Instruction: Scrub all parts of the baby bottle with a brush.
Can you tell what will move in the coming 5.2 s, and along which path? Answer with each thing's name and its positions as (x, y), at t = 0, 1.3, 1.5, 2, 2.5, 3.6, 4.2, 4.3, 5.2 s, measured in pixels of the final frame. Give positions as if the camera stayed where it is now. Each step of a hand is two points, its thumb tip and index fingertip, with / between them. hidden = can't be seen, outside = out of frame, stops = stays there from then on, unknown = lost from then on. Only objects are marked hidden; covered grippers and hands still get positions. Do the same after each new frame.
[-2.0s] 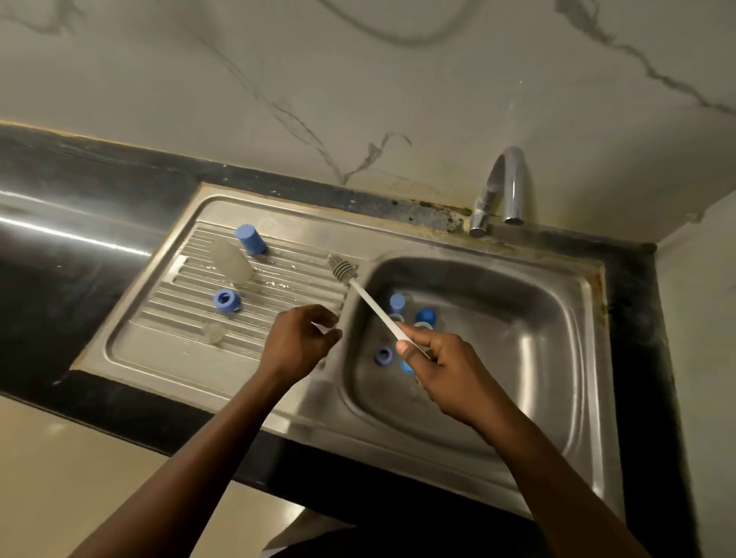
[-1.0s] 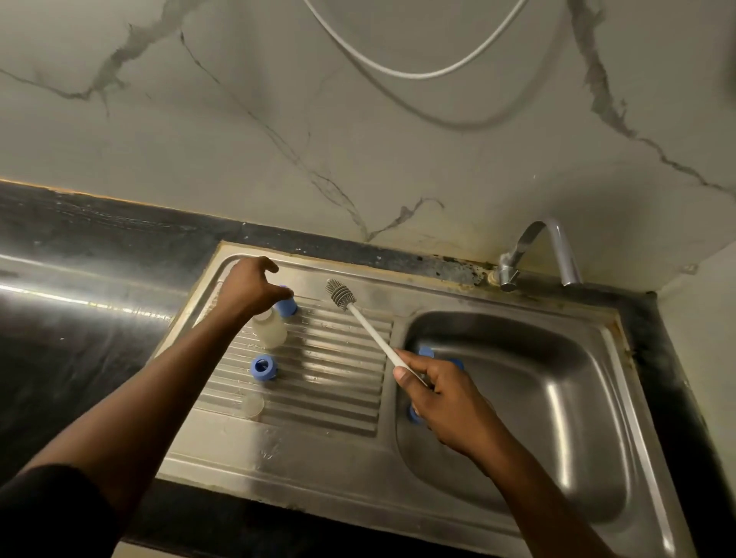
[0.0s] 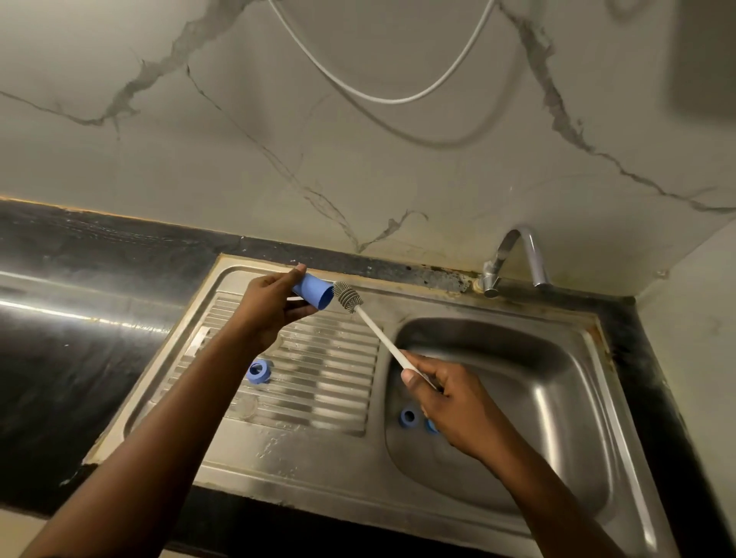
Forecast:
white bottle brush with grey bristles: (394, 351) (411, 381) (407, 375) (406, 367) (415, 366) (412, 379) (408, 374) (410, 375) (407, 367)
tall blue bottle cap: (314, 291) (355, 304) (345, 318) (341, 305) (342, 305) (349, 302) (358, 309) (362, 306) (351, 307)
left hand: (304, 268)/(309, 278) (341, 286)/(351, 291) (351, 295)/(335, 308) (339, 281)/(334, 293) (341, 283)/(330, 294) (336, 291)/(349, 293) (354, 302)/(351, 304) (352, 298)/(357, 301) (354, 293)/(355, 302)
right hand: (406, 371)/(394, 348) (417, 382)/(393, 374) (419, 386)/(401, 363) (418, 380)/(402, 354) (429, 377)/(413, 349) (414, 386)/(398, 362) (421, 385)/(407, 352) stops

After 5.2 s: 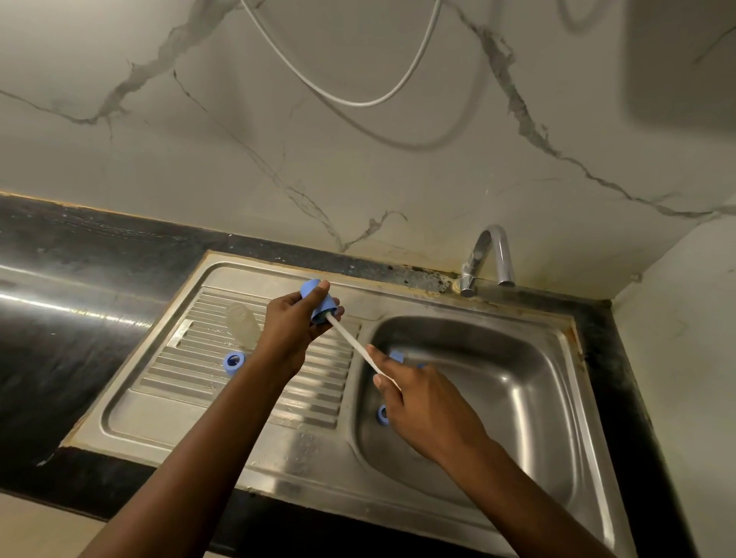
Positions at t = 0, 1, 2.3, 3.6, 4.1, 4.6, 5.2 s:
white bottle brush with grey bristles: (368, 358) (366, 359) (376, 334) (370, 338) (374, 354) (372, 336) (370, 338)
left hand: (323, 287)/(325, 296) (315, 298)/(319, 304) (313, 286)/(326, 286) (317, 292)/(323, 293) (301, 283)/(313, 287) (308, 286)/(324, 286) (305, 286)/(329, 285)
right hand: (380, 375)/(368, 344) (381, 380)/(369, 345) (380, 351)/(378, 321) (379, 356)/(377, 325) (383, 373)/(378, 344) (382, 356)/(380, 325) (378, 357)/(377, 327)

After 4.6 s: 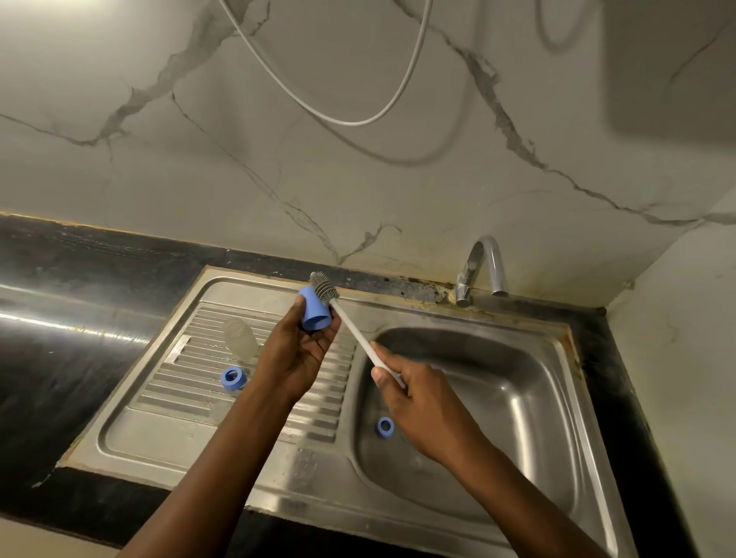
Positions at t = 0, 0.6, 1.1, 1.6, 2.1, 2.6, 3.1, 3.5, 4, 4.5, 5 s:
white bottle brush with grey bristles: (368, 349) (366, 350) (366, 351) (373, 358) (372, 343) (366, 363) (370, 344) (374, 362) (375, 353) (379, 367) (387, 356)
tall blue bottle cap: (314, 308) (312, 306) (319, 316) (310, 297) (323, 308) (299, 293) (314, 303) (302, 308) (313, 319) (308, 317) (322, 320)
left hand: (304, 300)/(321, 300) (301, 300)/(325, 298) (306, 302)/(324, 303) (300, 291)/(312, 294) (318, 300)/(328, 303) (289, 290)/(305, 293) (301, 300)/(319, 300) (289, 297)/(305, 301) (304, 307)/(319, 314) (299, 304)/(309, 311) (310, 308)/(322, 315)
right hand: (378, 369)/(376, 337) (374, 369)/(372, 339) (376, 370)/(373, 338) (383, 376)/(379, 347) (381, 359)/(380, 331) (381, 380)/(375, 350) (376, 361)/(377, 332) (385, 382)/(379, 351) (384, 370)/(379, 341) (391, 383)/(382, 354) (397, 372)/(391, 345)

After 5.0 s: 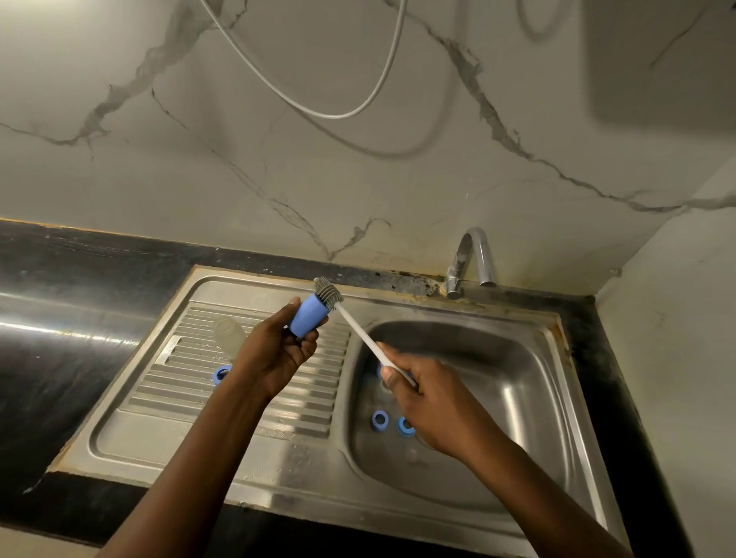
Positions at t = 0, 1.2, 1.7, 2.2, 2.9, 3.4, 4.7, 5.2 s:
white bottle brush with grey bristles: (376, 350) (447, 379) (474, 366) (531, 389) (539, 405) (490, 394) (333, 365) (324, 363)
tall blue bottle cap: (309, 315) (371, 335) (418, 346) (472, 374) (481, 384) stops
clear baby bottle body: (230, 337) (230, 337) (230, 337) (230, 337) (230, 337) (230, 337) (233, 336) (257, 313)
left hand: (299, 304)/(312, 311) (368, 323)/(372, 330) (414, 333)/(414, 335) (476, 378)/(468, 370) (486, 389)/(480, 377) (453, 376)/(443, 364) (246, 330)/(220, 324) (238, 300)/(250, 301)
right hand: (387, 365)/(380, 338) (459, 398)/(446, 369) (485, 379)/(472, 356) (541, 405)/(530, 380) (546, 417)/(539, 397) (498, 407)/(490, 381) (344, 381)/(335, 360) (335, 381)/(327, 353)

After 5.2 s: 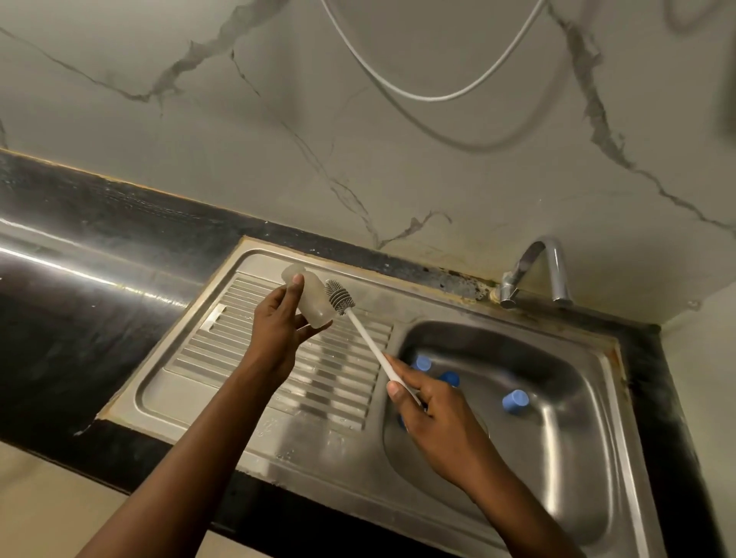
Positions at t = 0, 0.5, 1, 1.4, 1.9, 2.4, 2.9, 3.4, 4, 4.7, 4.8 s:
white bottle brush with grey bristles: (383, 360) (388, 342) (391, 362) (393, 353) (389, 351) (395, 348) (398, 357) (399, 342) (402, 372) (410, 344) (409, 349)
clear baby bottle body: (311, 296) (347, 315) (326, 297) (341, 306) (326, 291) (339, 298) (330, 290) (351, 300) (336, 300) (356, 303) (349, 295)
left hand: (298, 281)/(307, 283) (336, 291)/(353, 294) (310, 280)/(327, 287) (323, 291)/(341, 295) (310, 276)/(329, 278) (334, 276)/(348, 282) (322, 269)/(337, 270) (337, 282)/(355, 283) (320, 288)/(338, 292) (354, 292)/(354, 289) (348, 285)/(353, 285)
right hand: (394, 382)/(386, 350) (396, 364)/(392, 331) (403, 384)/(394, 351) (403, 373)/(396, 344) (400, 368)/(394, 337) (404, 366)/(399, 336) (407, 376)/(400, 346) (406, 362)/(403, 331) (417, 396)/(405, 364) (418, 364)/(414, 334) (418, 370)/(412, 339)

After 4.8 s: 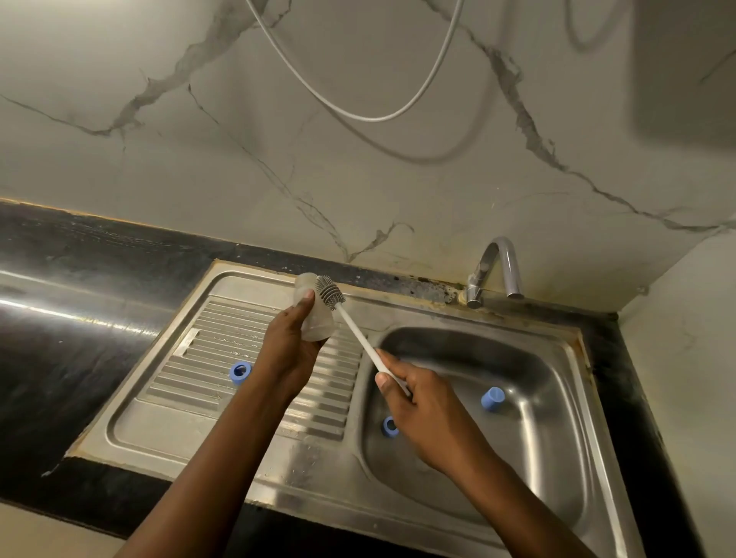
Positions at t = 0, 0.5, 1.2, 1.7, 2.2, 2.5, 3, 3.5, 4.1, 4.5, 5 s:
white bottle brush with grey bristles: (373, 353) (397, 324) (419, 281) (429, 293) (429, 310) (438, 320) (439, 311) (448, 301) (444, 307) (446, 279) (436, 298)
clear baby bottle body: (314, 307) (333, 266) (341, 217) (372, 255) (361, 257) (369, 260) (367, 248) (378, 243) (351, 227) (385, 236) (367, 242)
left hand: (312, 297)/(319, 298) (323, 257)/(333, 258) (321, 206)/(337, 203) (351, 247)/(366, 246) (353, 245)/(362, 246) (358, 248)/(368, 246) (350, 236)/(361, 232) (362, 236)/(372, 236) (345, 218)/(353, 220) (371, 231)/(384, 236) (366, 230)/(375, 231)
right hand: (381, 373)/(376, 344) (403, 345)/(397, 320) (433, 306)/(429, 269) (435, 315)/(434, 282) (442, 337)/(442, 294) (452, 352)/(446, 311) (453, 343)/(451, 300) (460, 326)/(458, 290) (463, 332)/(458, 293) (459, 304)/(457, 269) (447, 323)/(443, 284)

